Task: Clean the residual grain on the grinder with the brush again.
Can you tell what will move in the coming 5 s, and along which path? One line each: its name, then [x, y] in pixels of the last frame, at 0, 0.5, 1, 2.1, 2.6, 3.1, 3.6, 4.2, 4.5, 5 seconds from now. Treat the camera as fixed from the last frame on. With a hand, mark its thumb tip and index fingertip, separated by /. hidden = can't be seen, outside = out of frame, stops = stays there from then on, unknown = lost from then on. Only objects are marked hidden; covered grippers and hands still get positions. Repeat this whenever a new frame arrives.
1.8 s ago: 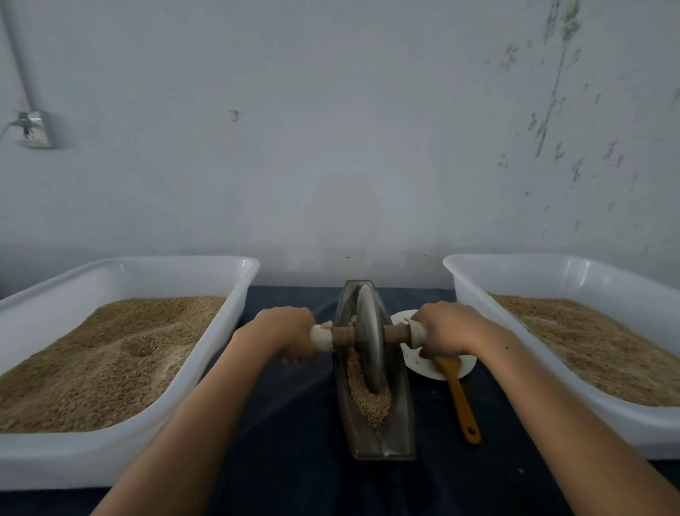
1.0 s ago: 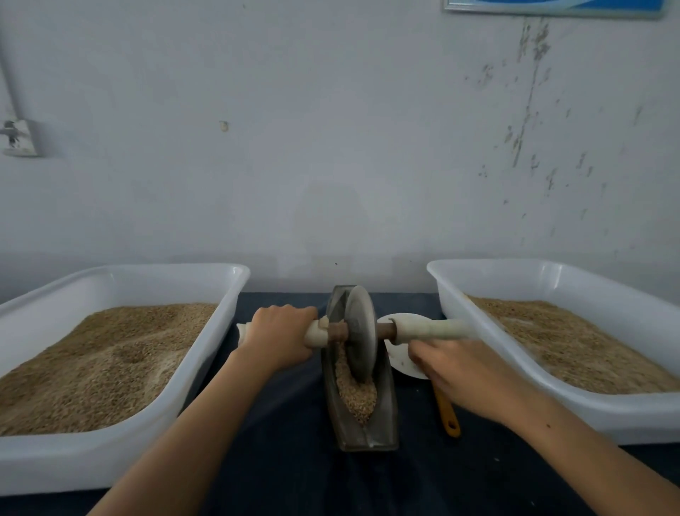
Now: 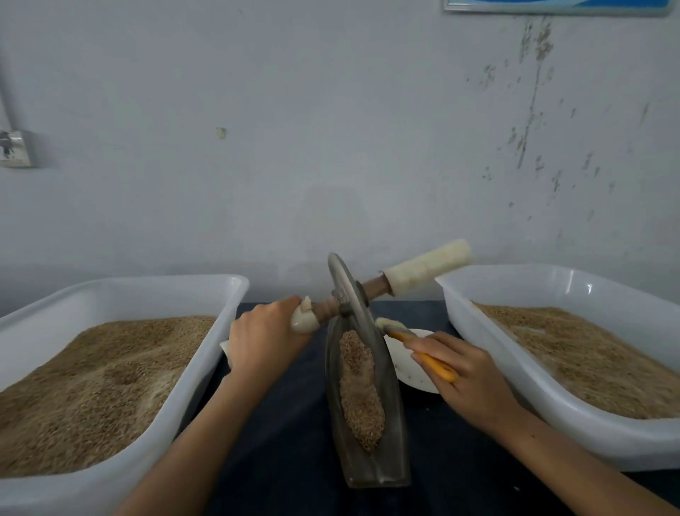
orange-handled brush: [421, 351] [373, 323] [381, 331] [378, 310] [417, 323] [389, 354] [386, 351] [410, 334] [422, 326] [450, 302]
right hand: [415, 357]/[403, 343] [372, 324]/[359, 322] [379, 328]/[383, 343] [372, 305]/[377, 328] [429, 288]/[419, 315] [386, 319]/[388, 346] [381, 316]/[380, 344] [417, 297]/[412, 323] [434, 296]/[426, 320] [459, 276]/[450, 301]

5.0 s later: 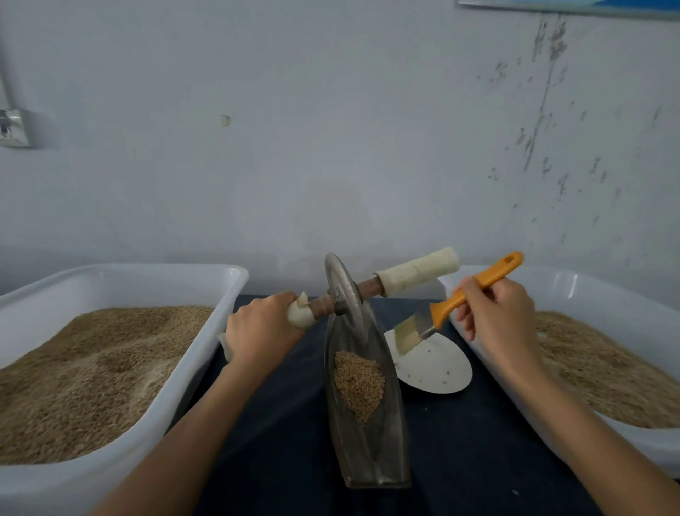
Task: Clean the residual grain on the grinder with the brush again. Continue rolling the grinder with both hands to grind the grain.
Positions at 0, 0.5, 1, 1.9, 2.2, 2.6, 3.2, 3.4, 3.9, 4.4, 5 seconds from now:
metal grinding wheel with handles: [344, 297] [350, 302] [349, 308] [359, 332] [360, 339] [357, 343] [356, 341] [354, 344] [358, 338] [358, 346] [362, 337]
orange-handled brush: [455, 301] [435, 379] [447, 403] stops
left hand: [306, 304]/[293, 317] [312, 305]/[298, 320] [310, 316]/[298, 321] [312, 341]/[304, 334] [310, 346]/[305, 338] [310, 359]/[310, 342] [310, 360]/[311, 345] [306, 367]/[308, 352] [314, 347]/[310, 338] [307, 372]/[306, 357] [318, 334]/[312, 330]
right hand: [465, 275]/[455, 301] [466, 415]/[435, 388] [470, 421]/[431, 392] [406, 337]/[394, 321] [403, 342]/[393, 329] [399, 345]/[395, 338] [395, 343]/[391, 335] [400, 346]/[397, 329] [400, 337]/[396, 326] [405, 349]/[400, 342] [398, 340]/[398, 331]

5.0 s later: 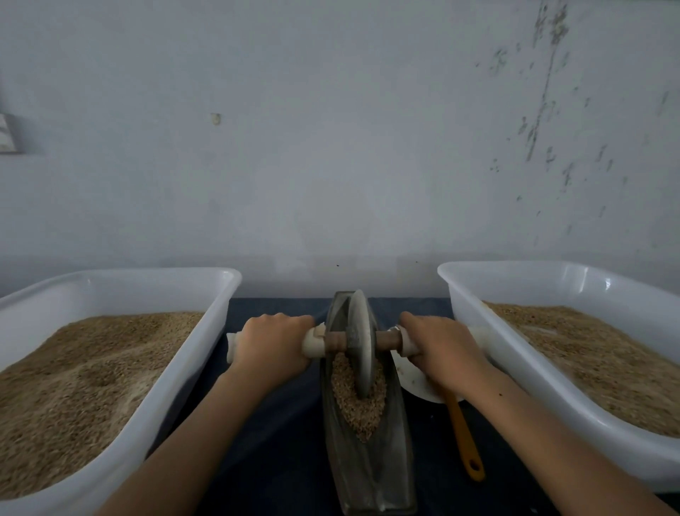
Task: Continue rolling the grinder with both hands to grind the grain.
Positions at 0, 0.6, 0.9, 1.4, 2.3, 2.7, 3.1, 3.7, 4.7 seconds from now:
left hand: [315, 339]/[307, 335] [311, 349]/[305, 341] [311, 344]/[305, 339] [310, 356]/[307, 344] [310, 351]/[304, 343] [305, 377]/[301, 355] [307, 355]/[302, 345] [306, 371]/[303, 352] [305, 353]/[302, 340]
right hand: [400, 343]/[400, 334] [405, 343]/[403, 338] [406, 342]/[403, 338] [408, 347]/[409, 345] [407, 336]/[401, 332] [412, 352]/[406, 345] [409, 337]/[402, 335] [413, 348]/[406, 346] [407, 344]/[402, 338]

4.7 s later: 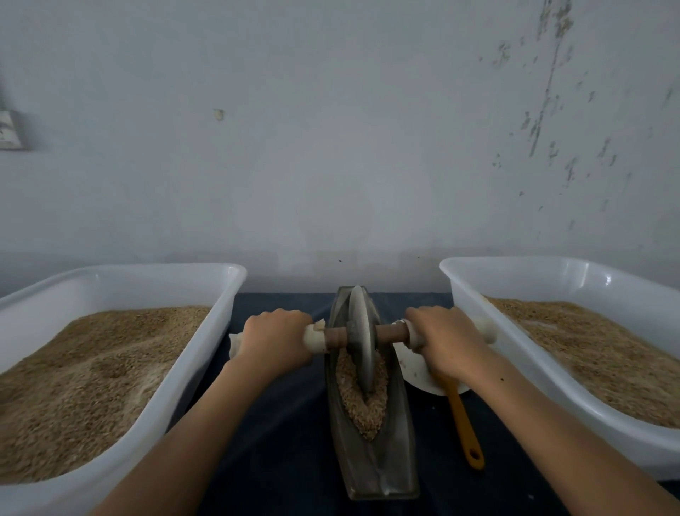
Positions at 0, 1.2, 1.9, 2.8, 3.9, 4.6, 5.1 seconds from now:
left hand: [310, 346]/[306, 334] [307, 362]/[303, 341] [306, 355]/[302, 337] [305, 368]/[301, 348] [308, 348]/[303, 334] [306, 357]/[305, 339] [304, 355]/[302, 337]
right hand: [409, 338]/[405, 332] [422, 346]/[412, 340] [417, 336]/[409, 332] [419, 343]/[408, 337] stops

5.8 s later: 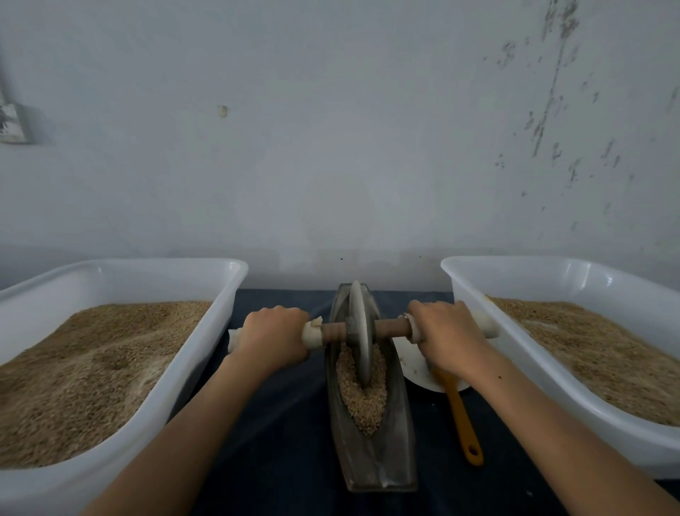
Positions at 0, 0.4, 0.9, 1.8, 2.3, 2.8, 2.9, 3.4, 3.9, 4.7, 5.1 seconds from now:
left hand: [307, 343]/[305, 333] [306, 357]/[304, 338] [305, 354]/[302, 337] [304, 361]/[301, 340] [307, 346]/[302, 336] [307, 349]/[302, 335] [308, 340]/[303, 331] [305, 361]/[303, 339] [304, 356]/[300, 338] [304, 354]/[302, 336] [305, 361]/[302, 343]
right hand: [415, 330]/[408, 323] [417, 338]/[410, 334] [416, 335]/[409, 327] [419, 339]/[412, 334] [408, 331]/[407, 322] [411, 336]/[409, 330] [414, 329]/[409, 324] [422, 345]/[417, 341] [416, 334]/[411, 329] [419, 332]/[412, 328] [424, 343]/[414, 335]

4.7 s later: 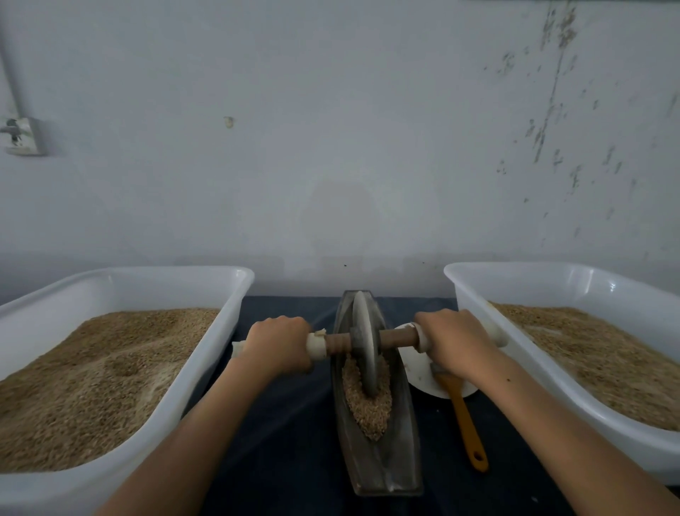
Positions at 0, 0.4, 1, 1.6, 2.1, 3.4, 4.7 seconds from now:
left hand: [310, 360]/[307, 342] [311, 368]/[308, 350] [310, 368]/[309, 352] [316, 348]/[314, 337] [318, 346]/[316, 337] [314, 365]/[313, 349] [317, 350]/[312, 338]
right hand: [423, 339]/[416, 334] [428, 349]/[418, 341] [425, 350]/[416, 339] [422, 345]/[414, 335] [424, 349]/[418, 346] [425, 352]/[416, 344] [419, 335]/[411, 327]

